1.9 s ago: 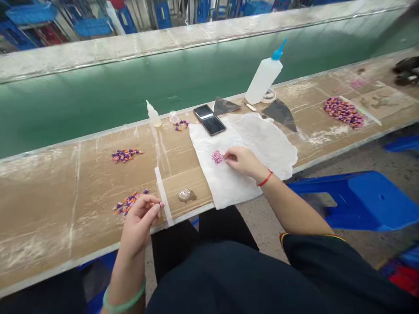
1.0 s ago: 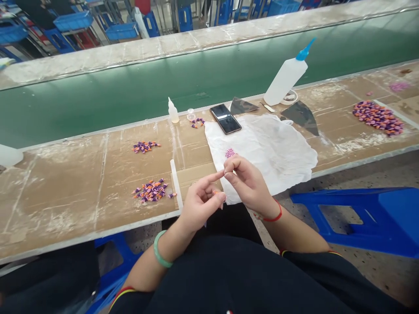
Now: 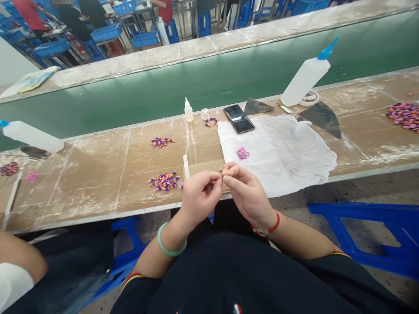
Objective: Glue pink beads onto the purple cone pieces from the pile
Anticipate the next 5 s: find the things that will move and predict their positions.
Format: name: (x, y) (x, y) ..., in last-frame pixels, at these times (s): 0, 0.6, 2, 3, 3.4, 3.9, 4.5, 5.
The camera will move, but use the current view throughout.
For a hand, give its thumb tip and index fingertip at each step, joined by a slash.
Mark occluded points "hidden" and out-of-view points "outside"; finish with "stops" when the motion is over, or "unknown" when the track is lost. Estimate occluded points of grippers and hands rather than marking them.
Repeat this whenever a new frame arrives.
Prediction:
purple cone piece: hidden hidden (186, 198) (189, 198) (193, 200) (193, 199) (197, 196) (191, 184)
tiny pink bead: hidden hidden hidden (197, 199) (199, 199) (197, 200) (198, 196) (192, 184)
left hand: (219, 180)/(223, 188) (222, 191)/(217, 197) (188, 195)/(185, 198) (193, 205)/(186, 202) (196, 206)/(192, 204) (196, 204)/(191, 203) (199, 198)/(196, 199) (187, 186)/(190, 188)
right hand: (222, 178)/(226, 182) (227, 188)/(229, 193) (213, 182)/(216, 185) (200, 196)/(200, 203) (203, 197)/(204, 207) (203, 198)/(204, 207) (205, 195)/(201, 198) (226, 172)/(219, 174)

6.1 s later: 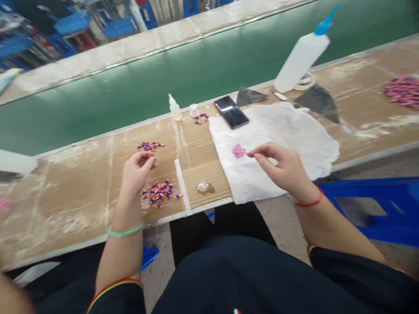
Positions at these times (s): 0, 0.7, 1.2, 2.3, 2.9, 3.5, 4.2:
purple cone piece: hidden (179, 189) (182, 196) (227, 210) (222, 211) (216, 212) (188, 208)
left hand: (156, 158)/(156, 156) (181, 188)/(176, 192) (180, 194)/(178, 199) (232, 205)/(226, 198) (213, 195)/(214, 203) (220, 208)/(216, 215) (189, 209)/(188, 207)
right hand: (257, 156)/(251, 158) (245, 161)/(239, 164) (242, 161)/(241, 166) (229, 191)/(221, 201) (215, 192)/(214, 192) (224, 206)/(228, 211) (215, 190)/(219, 193)

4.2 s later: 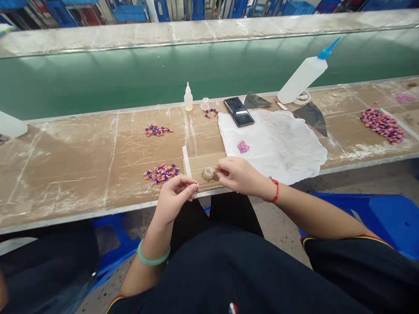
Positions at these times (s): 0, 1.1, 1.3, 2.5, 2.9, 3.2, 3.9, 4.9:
purple cone piece: (196, 186) (188, 189) (193, 193) (206, 192) (204, 191) (201, 188) hidden hidden
tiny pink bead: hidden (205, 179) (200, 190) (209, 191) (207, 192) (205, 186) hidden hidden
left hand: (199, 186)/(196, 187) (190, 193)/(186, 192) (197, 199)/(192, 198) (208, 197)/(204, 198) (205, 195)/(203, 197) (206, 193)/(200, 189) (158, 151)/(160, 151) (164, 153)/(165, 153)
right hand: (221, 174)/(225, 177) (206, 180)/(211, 184) (200, 192)/(208, 194) (215, 193)/(217, 200) (213, 193)/(216, 200) (213, 185)/(215, 188) (239, 154)/(238, 159) (258, 156)/(255, 158)

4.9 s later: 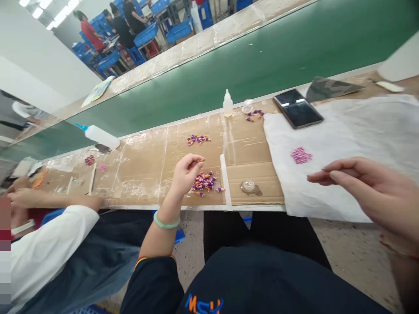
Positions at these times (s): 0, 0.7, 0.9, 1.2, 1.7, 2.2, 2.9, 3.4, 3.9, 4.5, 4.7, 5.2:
purple cone piece: (202, 160) (215, 183) (218, 187) (221, 191) (264, 194) (268, 199) (268, 210) (259, 209) (250, 208) (220, 191) (220, 192) (225, 200)
tiny pink bead: hidden hidden hidden (295, 157) hidden hidden hidden hidden (265, 207) (253, 201) (249, 200) (241, 196)
left hand: (201, 163)/(203, 163) (216, 181)/(209, 180) (218, 186)/(213, 186) (222, 189)/(218, 191) (266, 191)/(263, 198) (273, 198)/(265, 203) (281, 204)/(260, 207) (259, 205)/(258, 215) (255, 203)/(249, 207) (222, 195)/(218, 194) (221, 195)/(218, 193) (227, 204)/(223, 201)
right hand: (324, 172)/(320, 173) (305, 167)/(299, 168) (300, 164)/(297, 167) (297, 162)/(294, 166) (291, 181)/(294, 191) (280, 193)/(279, 205) (276, 206)/(274, 213) (272, 205)/(276, 213) (271, 209)/(277, 218) (255, 185)/(261, 190) (251, 185)/(260, 191) (242, 196)/(250, 200)

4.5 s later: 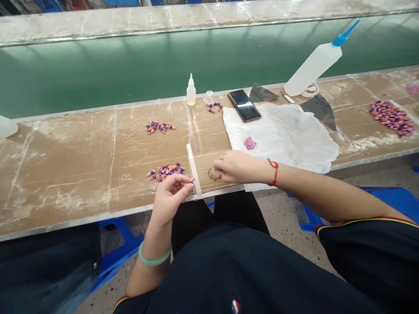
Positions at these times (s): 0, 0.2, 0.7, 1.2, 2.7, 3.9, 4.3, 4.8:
purple cone piece: (192, 181) (192, 181) (204, 187) (219, 191) (216, 181) (158, 128) hidden hidden
purple cone piece: hidden hidden hidden hidden hidden hidden (174, 143) (193, 161)
tiny pink bead: (229, 183) (225, 182) (217, 181) (224, 190) (219, 180) hidden hidden hidden
left hand: (195, 185)/(190, 184) (194, 184)/(189, 184) (207, 190)/(200, 189) (224, 196)/(216, 195) (221, 186)/(213, 182) (158, 131)/(160, 130) (176, 142)/(172, 144) (197, 161)/(190, 162)
right hand: (221, 172)/(226, 175) (218, 172)/(225, 176) (218, 180)/(225, 182) (228, 189)/(231, 195) (238, 169)/(236, 172) (272, 149)/(269, 152) (262, 154)/(257, 156) (248, 149)/(248, 154)

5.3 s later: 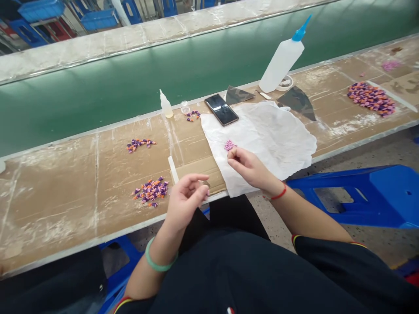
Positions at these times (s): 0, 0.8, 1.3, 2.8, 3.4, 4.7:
purple cone piece: (208, 194) (222, 203) hidden (201, 192) (202, 193) (184, 197)
tiny pink bead: (228, 158) hidden hidden (215, 184) (203, 188) (199, 180)
left hand: (209, 185)/(206, 179) (225, 192)/(224, 187) (222, 186)/(223, 189) (204, 188)/(199, 193) (201, 189)/(201, 195) (188, 198)/(183, 198)
right hand: (228, 159)/(230, 164) (236, 180)/(224, 189) (225, 183)/(224, 187) (218, 186)/(222, 190) (207, 186)/(210, 192) (205, 183)/(206, 185)

